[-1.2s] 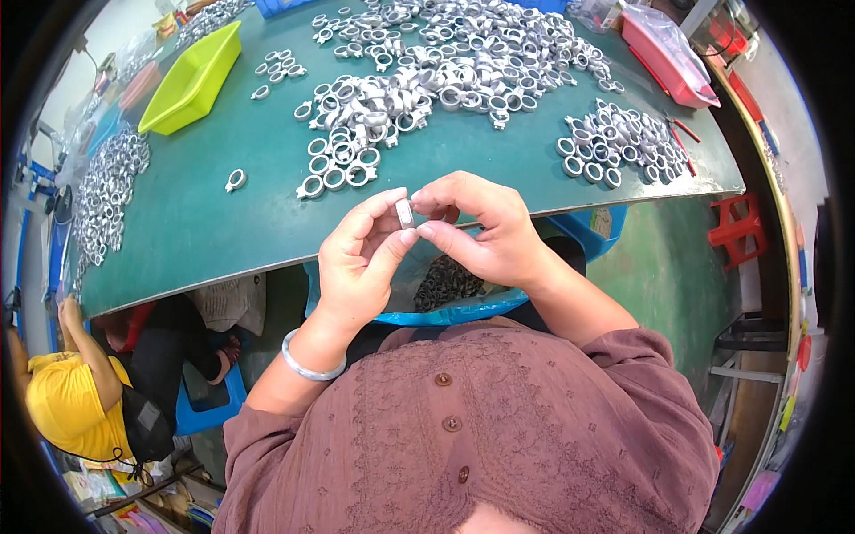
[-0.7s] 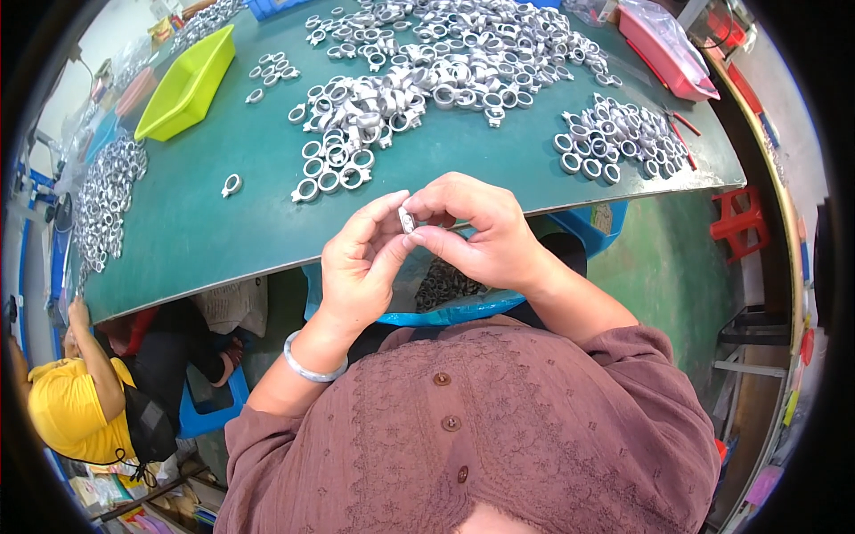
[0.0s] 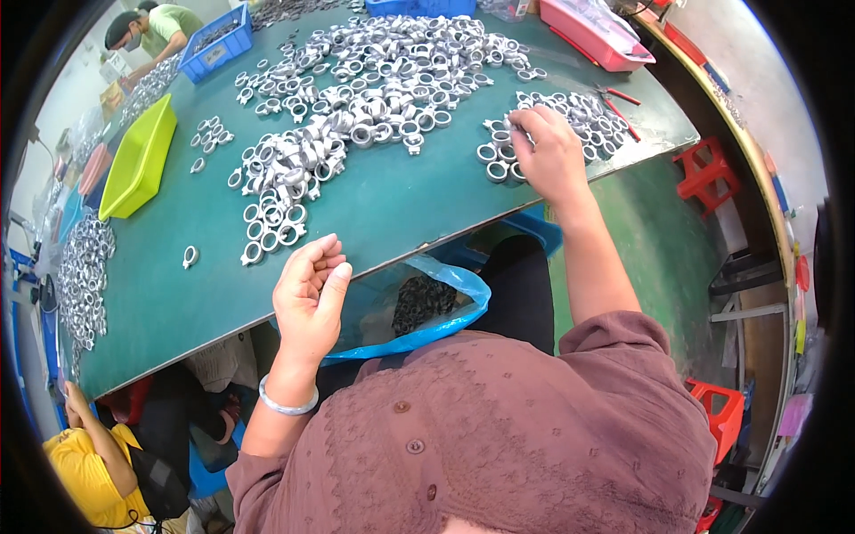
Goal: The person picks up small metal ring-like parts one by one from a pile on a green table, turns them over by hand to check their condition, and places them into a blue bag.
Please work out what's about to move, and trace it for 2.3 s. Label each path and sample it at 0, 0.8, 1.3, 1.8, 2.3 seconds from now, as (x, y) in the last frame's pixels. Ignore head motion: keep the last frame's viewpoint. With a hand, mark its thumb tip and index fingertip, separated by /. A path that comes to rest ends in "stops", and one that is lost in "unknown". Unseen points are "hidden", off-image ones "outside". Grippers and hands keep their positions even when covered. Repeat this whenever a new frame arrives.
small silver metal ring: hidden (411, 127) (347, 239) (347, 253) (347, 263)
left hand: (343, 270)/(332, 237) (347, 268)/(341, 242) (353, 258)/(330, 213) (352, 267)/(342, 228) (359, 274)/(344, 237)
right hand: (514, 132)/(516, 120) (423, 137)/(419, 134) (358, 245)/(355, 245) (360, 259)/(360, 259) (365, 255)/(350, 242)

